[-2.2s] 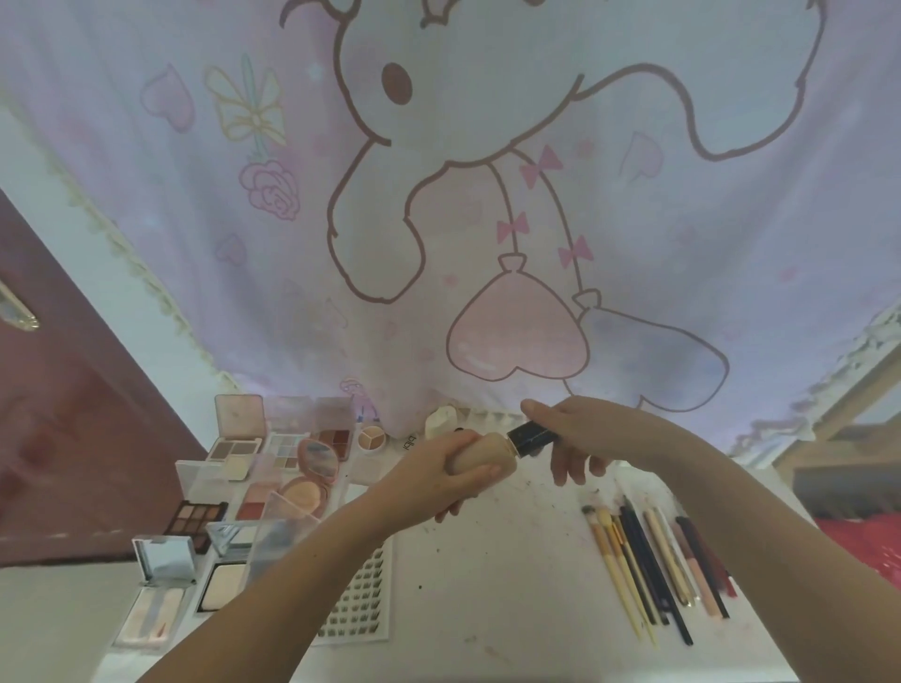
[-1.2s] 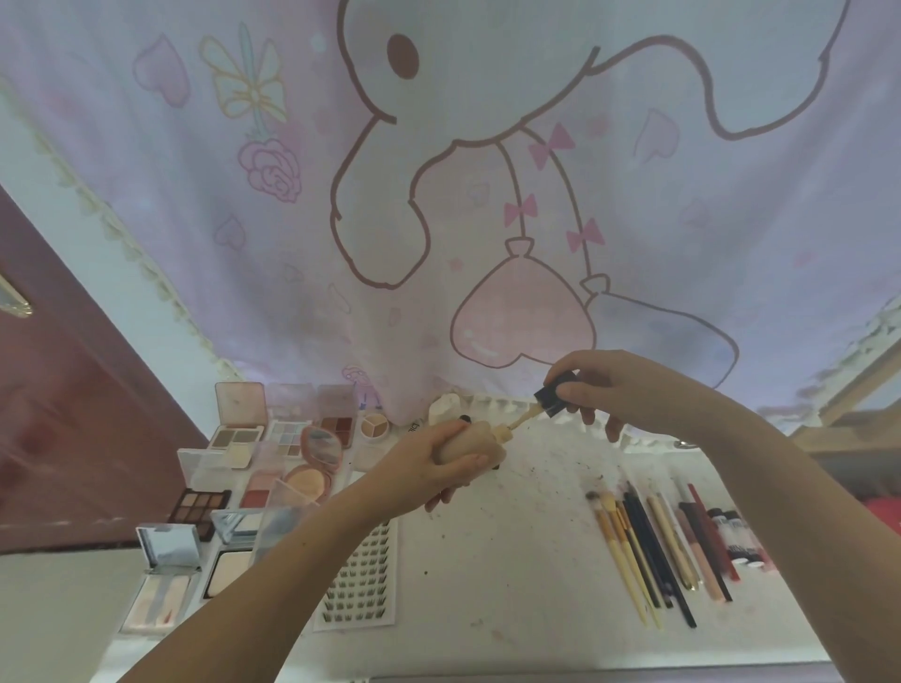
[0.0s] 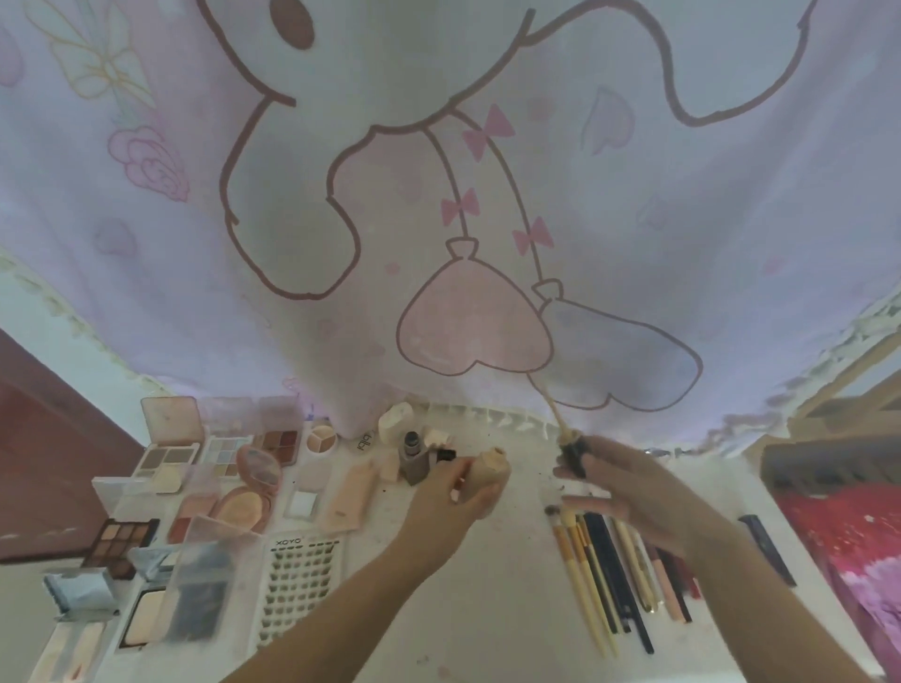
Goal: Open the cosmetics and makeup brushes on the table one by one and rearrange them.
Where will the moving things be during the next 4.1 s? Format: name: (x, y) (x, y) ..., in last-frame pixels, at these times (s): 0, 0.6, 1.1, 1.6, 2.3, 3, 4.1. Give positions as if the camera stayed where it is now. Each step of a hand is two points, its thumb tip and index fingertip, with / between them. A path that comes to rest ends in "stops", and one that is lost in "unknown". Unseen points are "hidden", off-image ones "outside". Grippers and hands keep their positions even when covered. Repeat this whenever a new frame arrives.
beige foundation bottle: (486, 475) (489, 424) (484, 428) stops
black foundation cap with applicator: (573, 451) (522, 442) stops
yellow brush with dark bristles: (574, 570) (574, 570) (574, 570) (576, 559) (398, 559) (371, 578) (371, 578)
yellow brush with tan bristles: (588, 573) (588, 573) (588, 573) (585, 549) (443, 552) (401, 556) (401, 556)
thin black brush with gold ferrule: (602, 580) (602, 580) (602, 580) (602, 580) (602, 580) hidden (465, 585)
thin yellow brush: hidden hidden hidden hidden (613, 564) hidden (510, 529)
left hand: (501, 481)/(495, 471) (495, 424)/(489, 429) (492, 426)/(465, 410) (559, 532)/(556, 529) (403, 547)/(387, 553) (469, 531)/(456, 532) (462, 549)/(457, 552)
right hand: (577, 464)/(558, 445) (519, 453)/(516, 440) (548, 458)/(544, 439) (592, 539)/(587, 542) (437, 539)/(451, 549) (535, 521)/(538, 531) (503, 530)/(513, 536)

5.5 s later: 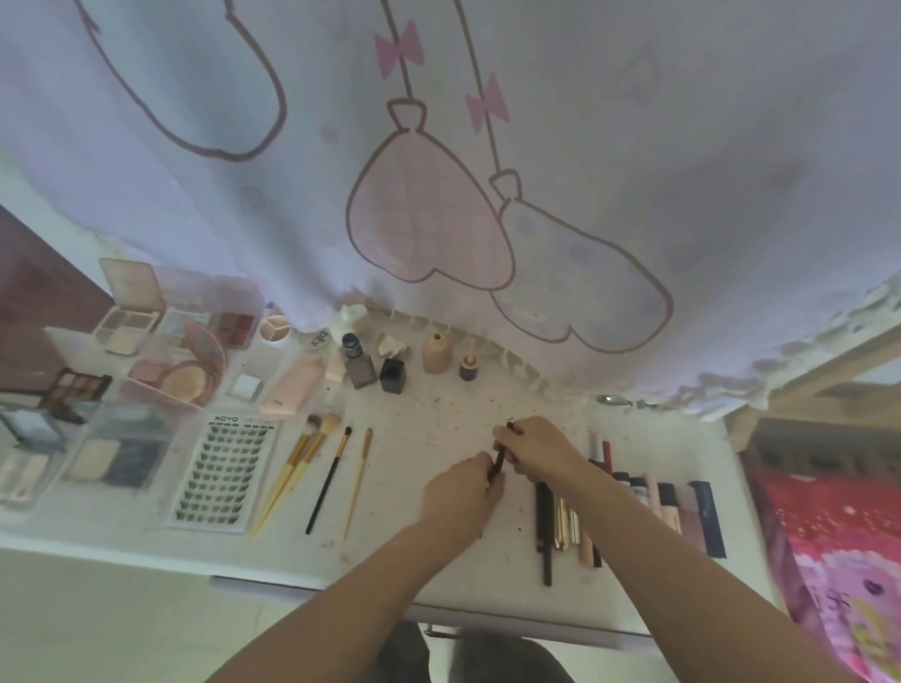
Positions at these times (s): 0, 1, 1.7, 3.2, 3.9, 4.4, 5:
slim black eyeliner pen: (496, 468) (380, 487) (344, 454) (345, 493) stops
short black eyeliner cap: (510, 428) (412, 441) (366, 466) stops
slim black eyeliner pen: (541, 517) (541, 517) (541, 517) (455, 441) (405, 472) (379, 481) (379, 481)
short black eyeliner cap: hidden hidden hidden (467, 430) (430, 457) (397, 478) (397, 478)
long black makeup pencil: (548, 528) (548, 528) (548, 528) (548, 528) (548, 528) (534, 514) (503, 488)
left hand: (501, 466)/(490, 475) (393, 470)/(381, 478) (370, 448)/(364, 448) (444, 447)/(438, 480) (397, 456)/(399, 431) (483, 473)/(477, 467) (515, 451)/(508, 463)
right hand: (496, 428)/(497, 453) (435, 440)/(431, 438) (395, 438)/(413, 453) (470, 418)/(459, 436) (427, 453)/(441, 460) (533, 417)/(539, 426) (513, 395)/(520, 416)

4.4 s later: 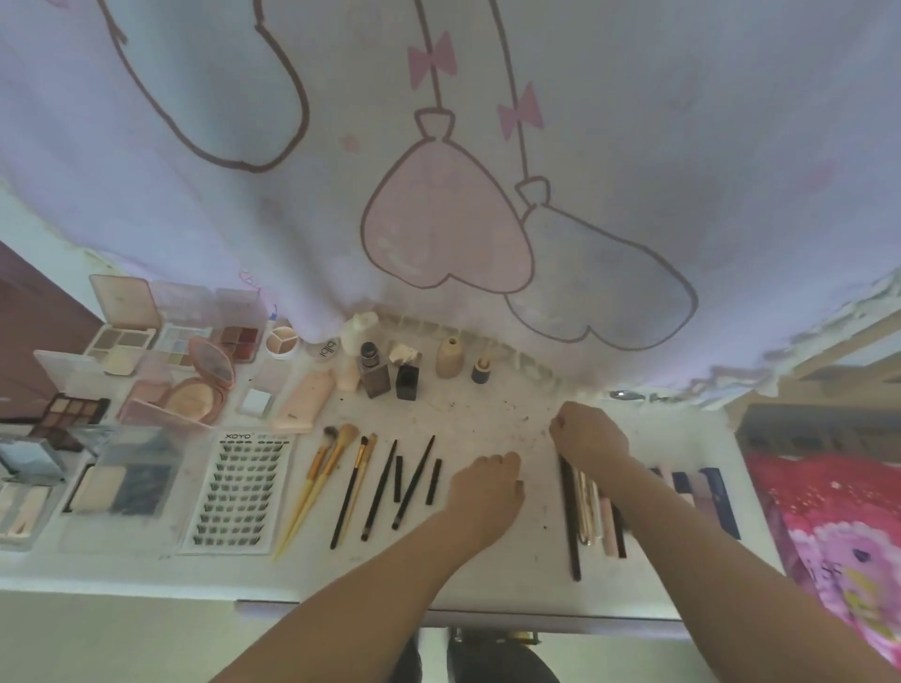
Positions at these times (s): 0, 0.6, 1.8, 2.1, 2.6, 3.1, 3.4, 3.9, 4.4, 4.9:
long black makeup pencil: (570, 507) (540, 485) (435, 480) (429, 491) stops
small clear pencil cap: hidden (545, 406) (463, 469) stops
gold mascara tube: (584, 507) (584, 507) (584, 507) (583, 493) (548, 448) (515, 448) (503, 449) (505, 441) (508, 444) (501, 438)
gold-handled mascara wand: hidden hidden hidden hidden (557, 434) (544, 425) (539, 435) (543, 426) (547, 431) (543, 423)
left hand: (518, 471)/(509, 466) (547, 447)/(538, 460) (458, 430)/(441, 432) (570, 475)/(556, 475) (545, 460)/(532, 456) (521, 445)/(511, 457) (515, 448)/(505, 447) (516, 439)/(511, 439) stops
right hand: (559, 414)/(564, 422) (539, 393)/(548, 413) (483, 439)/(496, 452) (585, 429)/(586, 435) (552, 418)/(569, 444) (547, 425)/(538, 433) (542, 426)/(542, 449) (544, 410)/(543, 453) (548, 421)/(543, 448) (546, 425)/(539, 436)

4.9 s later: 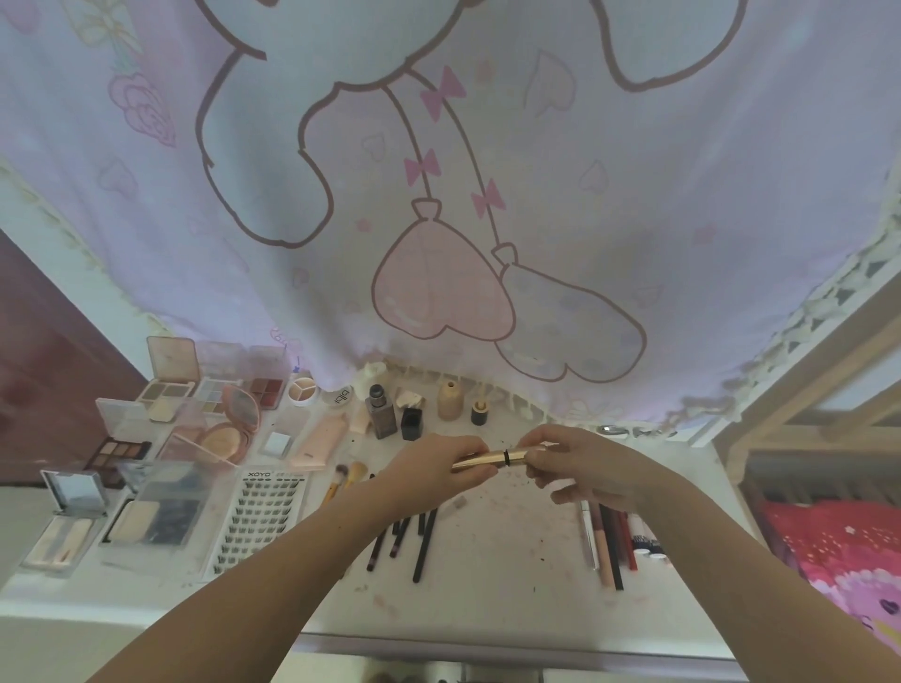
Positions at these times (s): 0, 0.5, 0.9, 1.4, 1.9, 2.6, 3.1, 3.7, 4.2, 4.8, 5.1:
gold mascara tube: (480, 460) (483, 467) (477, 470) (443, 480) (473, 513) (451, 528) stops
gold-handled mascara wand: (525, 455) (525, 462) (532, 458) (553, 475) (509, 512) (467, 527) stops
silver mascara tube: (590, 537) (590, 537) (590, 537) (590, 537) (590, 537) (582, 531) (552, 486) (483, 459) (474, 456) (485, 462) (487, 466)
silver-handled mascara wand: hidden hidden hidden hidden hidden hidden (561, 468) (515, 452) (502, 450) (515, 458) (518, 462)
left hand: (494, 464)/(491, 464) (495, 469)/(490, 469) (486, 469)/(476, 483) (441, 481)/(438, 495) (480, 493)/(455, 492) (559, 493)/(545, 486) (554, 486)/(545, 491) (486, 455)/(483, 462) (482, 450)/(480, 451) (492, 459)/(492, 455) (496, 461)/(496, 458)
right hand: (519, 448)/(516, 459) (521, 449)/(517, 471) (532, 447)/(530, 462) (563, 474)/(558, 473) (504, 511)/(514, 523) (575, 462)/(584, 474) (565, 451)/(566, 471) (506, 432)/(505, 464) (495, 436)/(496, 457) (509, 438)/(506, 468) (514, 445)/(513, 475)

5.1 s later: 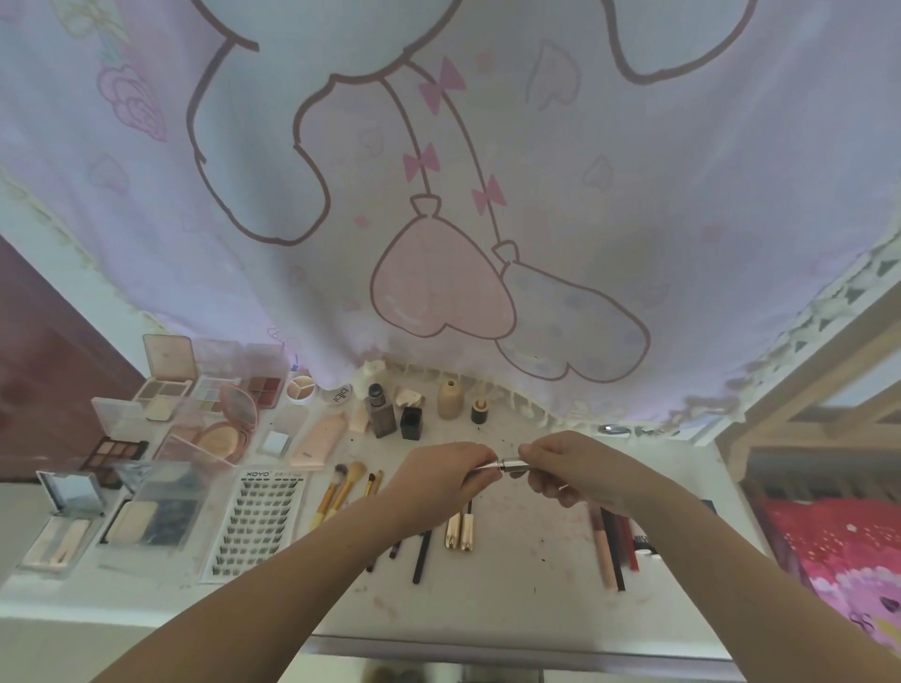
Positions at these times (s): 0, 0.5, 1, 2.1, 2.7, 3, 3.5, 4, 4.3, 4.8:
silver mascara tube: (489, 466) (478, 503) (482, 517) stops
silver-handled mascara wand: (520, 463) (552, 480) (503, 518) (504, 510) stops
peach-pink cosmetic tube: (605, 560) (605, 560) (605, 560) (560, 484) (502, 468) (501, 470) (505, 468) (511, 474) (511, 482) (535, 505)
rose-brown applicator wand: (596, 507) (596, 507) (596, 507) (572, 473) (527, 462) (528, 467) (531, 466) (538, 473) (558, 480) (594, 497)
left hand: (498, 462)/(497, 459) (485, 479)/(480, 485) (491, 486)/(468, 486) (560, 483)/(546, 492) (509, 459)/(504, 478) (509, 462)/(502, 475) (508, 460)/(500, 472) (510, 465)/(500, 475) (504, 472)/(494, 484) (532, 495)/(512, 518)
right hand: (516, 446)/(514, 476) (564, 489)/(556, 489) (504, 521)/(513, 527) (557, 454)/(568, 482) (521, 439)/(515, 469) (522, 435)/(521, 481) (530, 449)/(522, 463) (537, 456)/(527, 468) (557, 461)/(551, 482) (579, 501)/(575, 517)

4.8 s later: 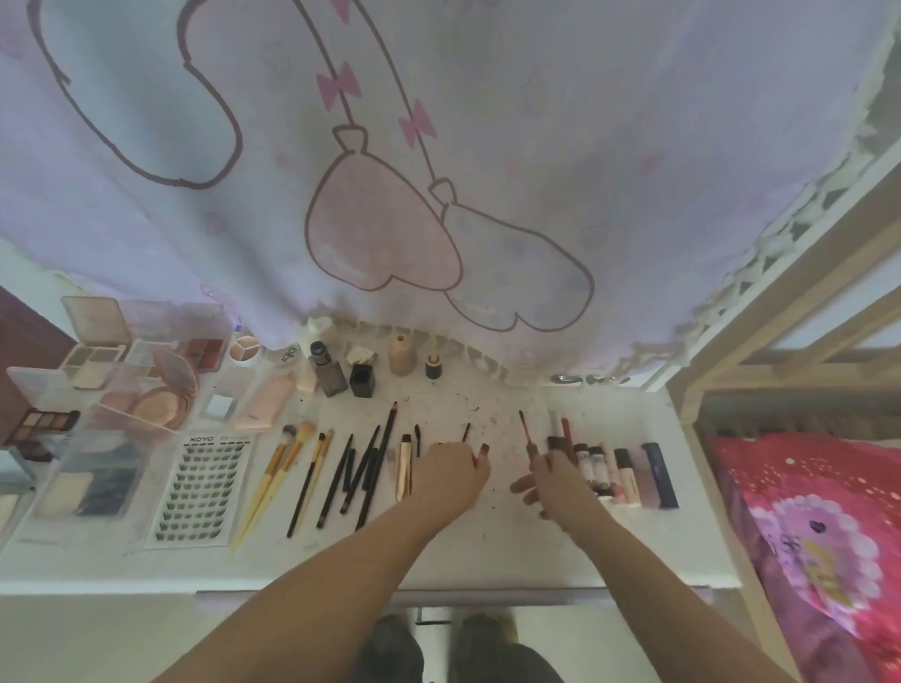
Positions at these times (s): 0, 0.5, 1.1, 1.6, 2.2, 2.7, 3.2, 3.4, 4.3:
peach-pink cosmetic tube: (481, 458) (462, 458) (462, 460) (462, 460) (462, 460) (462, 460) (462, 460) (462, 460) hidden
rose-brown applicator wand: (532, 448) (474, 458) (480, 446) (480, 446) (480, 446) (480, 446) (480, 446) (480, 446) hidden
black eyebrow pen: (563, 491) (563, 491) (559, 486) (520, 452) (449, 434) (493, 460) (486, 485) (483, 495) (483, 495)
black eyebrow pen cap: hidden hidden hidden (542, 437) (538, 399) (517, 459) (503, 471) stops
dark red lip gloss with silver cap: (555, 438) (555, 438) (555, 438) (555, 438) (555, 438) (555, 438) (555, 438) (574, 429) (595, 460)
left hand: (485, 448)/(466, 471) (465, 445)/(448, 451) (556, 464)/(534, 460) (528, 447)/(514, 451) (446, 446)/(448, 455) (485, 462)/(475, 477) (503, 454)/(492, 455) (559, 456)/(543, 449) (526, 439)/(515, 448)
right hand: (530, 452)/(526, 467) (476, 466)/(484, 473) (553, 417)/(556, 425) (527, 416)/(535, 442) (550, 395)/(533, 396) (518, 455)/(526, 461) (536, 408)/(544, 417) (546, 399)/(560, 406) (538, 417)/(548, 435)

